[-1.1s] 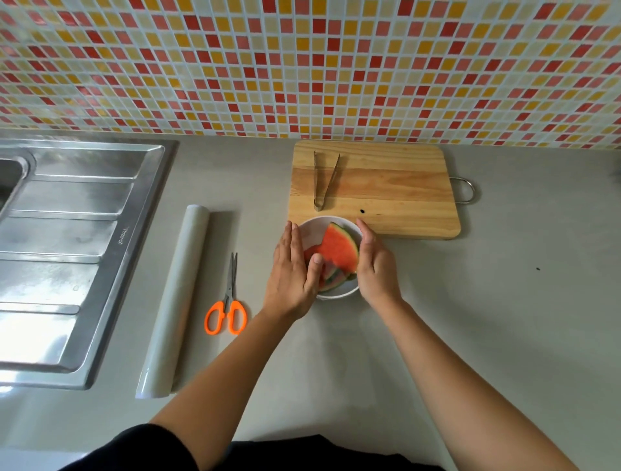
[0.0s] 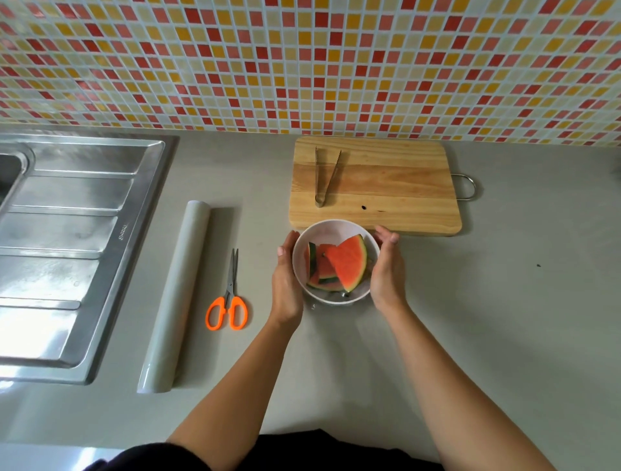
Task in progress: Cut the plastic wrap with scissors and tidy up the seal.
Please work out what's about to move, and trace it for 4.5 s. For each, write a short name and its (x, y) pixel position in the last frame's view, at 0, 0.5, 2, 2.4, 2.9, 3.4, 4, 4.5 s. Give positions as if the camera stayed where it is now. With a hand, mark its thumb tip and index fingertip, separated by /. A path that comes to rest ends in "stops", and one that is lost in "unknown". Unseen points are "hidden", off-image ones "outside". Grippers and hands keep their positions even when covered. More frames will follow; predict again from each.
plastic-wrapped white bowl of watermelon slices: (336, 261) (337, 259) (344, 255) (339, 261) (341, 267) (340, 267) (345, 264) (357, 258)
left hand: (283, 245)/(310, 231) (282, 225)/(318, 227) (267, 256)/(288, 251) (272, 229)/(301, 226) (289, 240)/(308, 230) (279, 243)/(316, 240) (277, 248)/(305, 259) (292, 245)/(312, 257)
right hand: (395, 232)/(373, 226) (396, 236)/(364, 229) (404, 239)/(384, 238) (409, 253)/(383, 262) (392, 229)/(363, 226) (398, 231)/(364, 237) (344, 311)/(375, 249) (362, 308)/(396, 252)

